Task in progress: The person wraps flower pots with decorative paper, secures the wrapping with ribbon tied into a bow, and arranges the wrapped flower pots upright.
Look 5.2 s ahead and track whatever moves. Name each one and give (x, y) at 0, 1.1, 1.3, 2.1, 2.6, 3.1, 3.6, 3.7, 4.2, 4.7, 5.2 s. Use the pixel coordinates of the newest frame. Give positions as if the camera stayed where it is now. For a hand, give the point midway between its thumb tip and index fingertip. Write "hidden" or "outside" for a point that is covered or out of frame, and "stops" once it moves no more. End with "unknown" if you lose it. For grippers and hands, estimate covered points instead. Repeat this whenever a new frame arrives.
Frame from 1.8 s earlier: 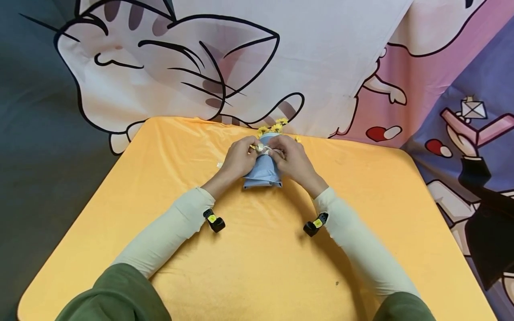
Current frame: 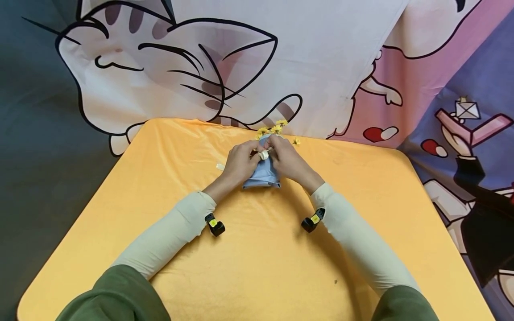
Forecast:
blue-wrapped pot of yellow flowers: (264, 161) (264, 161) (264, 161) (264, 161) (264, 161) (264, 161) (264, 161) (264, 161) (268, 158) (267, 156) (268, 131)
left hand: (262, 153) (263, 154) (263, 153) (261, 151) (259, 150) (256, 151) (251, 149) (251, 152) (262, 147) (261, 144) (257, 133)
right hand: (267, 149) (270, 149) (273, 150) (281, 147) (288, 152) (288, 154) (290, 147) (287, 150) (280, 147) (270, 154) (280, 132)

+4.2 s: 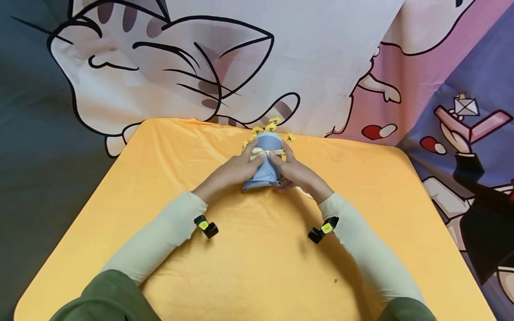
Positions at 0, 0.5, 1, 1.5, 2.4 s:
blue-wrapped pot of yellow flowers: (266, 158) (265, 156) (265, 130) (268, 144) hidden
cream ribbon: (267, 153) (265, 150) (264, 148) (259, 163) hidden
left hand: (260, 146) (259, 143) (254, 132) (260, 143) unknown
right hand: (278, 146) (268, 153) (278, 131) (279, 147) unknown

